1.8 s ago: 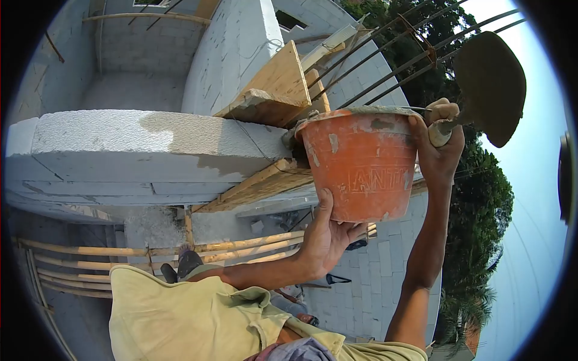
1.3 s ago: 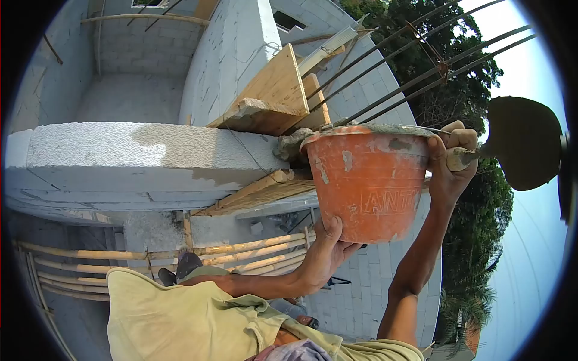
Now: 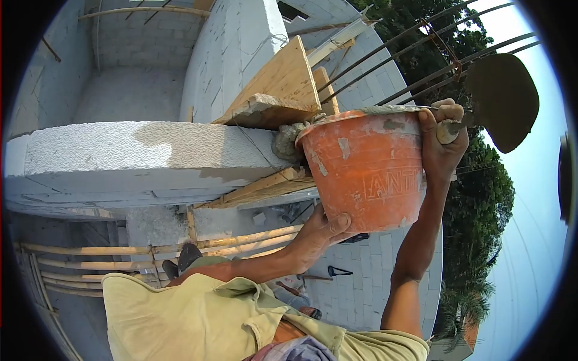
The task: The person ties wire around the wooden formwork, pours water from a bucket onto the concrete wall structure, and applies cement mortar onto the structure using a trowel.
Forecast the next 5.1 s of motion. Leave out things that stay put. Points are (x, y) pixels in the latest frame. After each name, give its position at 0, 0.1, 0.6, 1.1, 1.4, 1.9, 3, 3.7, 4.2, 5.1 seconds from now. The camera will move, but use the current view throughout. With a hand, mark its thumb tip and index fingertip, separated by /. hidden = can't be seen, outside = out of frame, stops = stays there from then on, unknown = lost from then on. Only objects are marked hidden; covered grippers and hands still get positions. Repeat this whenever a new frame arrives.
orange plastic bucket: (363, 170) (370, 171) (366, 167) (375, 163) (379, 166) (378, 168) (372, 232) (304, 251) (260, 264) (231, 254)
wooden-handled steel trowel: (488, 111) (497, 119) (479, 104) (497, 109) (503, 128) (508, 138) (509, 208) (333, 232) (263, 279) (385, 196)
left hand: (342, 209)/(351, 195) (355, 213)/(361, 196) (366, 211)/(366, 190) (374, 205)/(374, 192) (375, 205)/(372, 190) (366, 203)/(370, 195) (329, 240)/(323, 199) (287, 236)/(280, 243) (249, 261)/(245, 262) (220, 259)/(212, 250)
right hand: (420, 106)/(436, 119) (427, 105)/(443, 119) (433, 110)/(437, 117) (442, 97)/(446, 107) (441, 101)/(451, 112) (440, 104)/(449, 119) (459, 219)/(469, 224) (321, 254)/(324, 247) (279, 291)/(274, 280) (391, 197)/(386, 206)

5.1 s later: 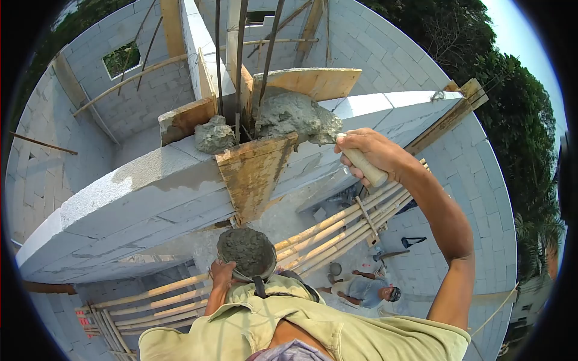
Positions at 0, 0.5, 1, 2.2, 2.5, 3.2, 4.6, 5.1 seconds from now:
orange plastic bucket: (247, 254) (243, 254) (243, 247) (235, 248) (234, 247) (232, 249) (250, 270) (235, 275)
wooden-handled steel trowel: (334, 138) (293, 118) (287, 131) (325, 99) (296, 120) (225, 144) (259, 278) (245, 271)
left hand: (235, 260)/(229, 254) (229, 260)/(227, 251) (227, 250)/(227, 244) (222, 249)/(220, 243) (220, 249)/(218, 244) (218, 251)/(216, 246) (241, 284)/(227, 265) (225, 292)/(220, 284)
right hand: (342, 137)/(344, 150) (298, 118)/(300, 134) (297, 164)/(304, 154) (359, 142)/(350, 119) (343, 161)/(333, 134) (239, 203)/(250, 172) (265, 282)/(266, 278) (267, 276)/(266, 269)

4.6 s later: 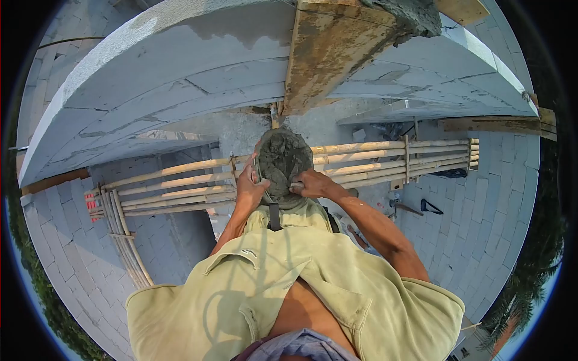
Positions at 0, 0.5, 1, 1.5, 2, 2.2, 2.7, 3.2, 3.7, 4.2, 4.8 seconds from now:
orange plastic bucket: (283, 168) (263, 169) (271, 172) (269, 168) (290, 168) (288, 155) (298, 155) (272, 139) (229, 138) (238, 135) (288, 141)
wooden-handled steel trowel: (289, 180) (282, 169) hidden outside (308, 136) (297, 156) (301, 171) (279, 165) outside (296, 63) (336, 112)
left hand: (266, 182)/(257, 154) (244, 188)/(241, 176) (250, 187)/(246, 177) (250, 182)/(245, 172) (268, 168)/(265, 151) (272, 153)/(266, 145) (283, 154)/(273, 156) (225, 138)/(213, 141) (195, 136)/(186, 136) (203, 133)/(203, 123) (262, 124)/(252, 127)
right hand: (294, 188)/(296, 183) (308, 184)/(309, 174) unknown

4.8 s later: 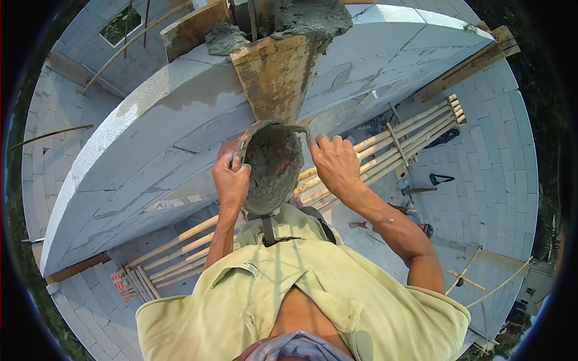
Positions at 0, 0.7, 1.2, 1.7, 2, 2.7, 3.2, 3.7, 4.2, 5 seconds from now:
orange plastic bucket: (269, 168) (292, 167) (250, 160) (227, 172) (233, 169) (236, 175) (231, 174) (229, 177) (232, 177) (255, 168)
wooden-handled steel trowel: (298, 130) (300, 180) (259, 173) (232, 16) (254, 56) (369, 26) (307, 6) (332, 2) outside (271, 146)
left hand: (244, 161)/(237, 166) (274, 169)/(264, 176) (214, 171)/(202, 176) (195, 180)/(186, 183) (200, 178)/(192, 178) (208, 181)/(198, 182) (205, 182)/(201, 172) (204, 182)/(195, 182) (206, 184)/(198, 182) (235, 164)/(232, 164)
right hand: (317, 159)/(315, 152) (315, 180)/(315, 173) (289, 190)/(290, 187) (288, 14)/(244, 29) (314, 100)/(282, 87) (376, 69)/(388, 59) (353, 33)/(352, 32) (378, 21)/(377, 10) (384, 13)/outside (285, 173)/(286, 162)

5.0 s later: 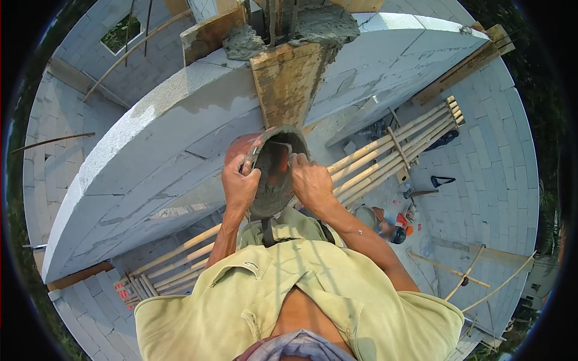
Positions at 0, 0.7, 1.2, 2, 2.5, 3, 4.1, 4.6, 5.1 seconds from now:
orange plastic bucket: (271, 170) (267, 166) (238, 176) (233, 182) (235, 177) (250, 170) (300, 170) (298, 166) (295, 166)
wooden-handled steel trowel: (285, 149) (275, 188) (233, 146) (244, 46) (246, 38) (264, 155) (298, 167) (281, 180) (304, 152)
left hand: (251, 167)/(248, 166) (244, 176)/(232, 182) (204, 183)/(196, 180) (205, 193)/(196, 198) (208, 185)/(198, 188) (224, 174)/(216, 176) (265, 160)/(258, 161) (280, 139)/(261, 155) (285, 148)/(270, 164)
right hand: (300, 175)/(300, 164) (289, 193)/(291, 198) (276, 186)/(262, 166) (301, 80)/(294, 57) (288, 79)/(292, 65) (296, 182)/(290, 165) (307, 184)/(309, 170) (302, 199)/(299, 185) (314, 181)/(309, 164)

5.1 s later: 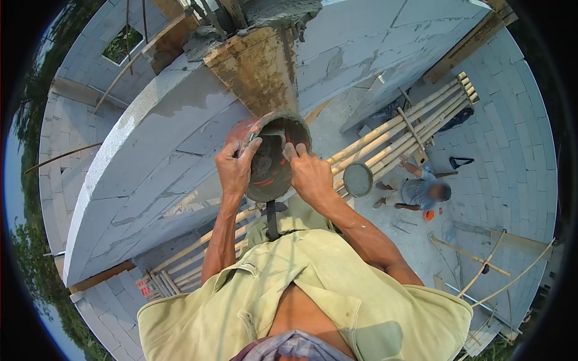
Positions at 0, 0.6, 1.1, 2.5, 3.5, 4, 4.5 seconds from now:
orange plastic bucket: (269, 155) (268, 160) (231, 157) (252, 157) (228, 158) (217, 181) (242, 170)
wooden-handled steel trowel: (283, 140) (287, 167) (240, 183) (273, 147) (231, 181) (174, 69) (260, 159)
left hand: (257, 138)/(244, 156) (267, 146)/(252, 161) (189, 155)/(193, 173) (233, 145)/(220, 166) (188, 163)/(195, 178) (182, 183)/(189, 192) (213, 166)/(218, 174)
right hand: (296, 169)/(290, 151) (300, 169)/(304, 167) (266, 193)/(267, 195) (279, 179)/(275, 163) (259, 190)/(245, 193) (221, 75)/(178, 87) (258, 202)/(263, 194)

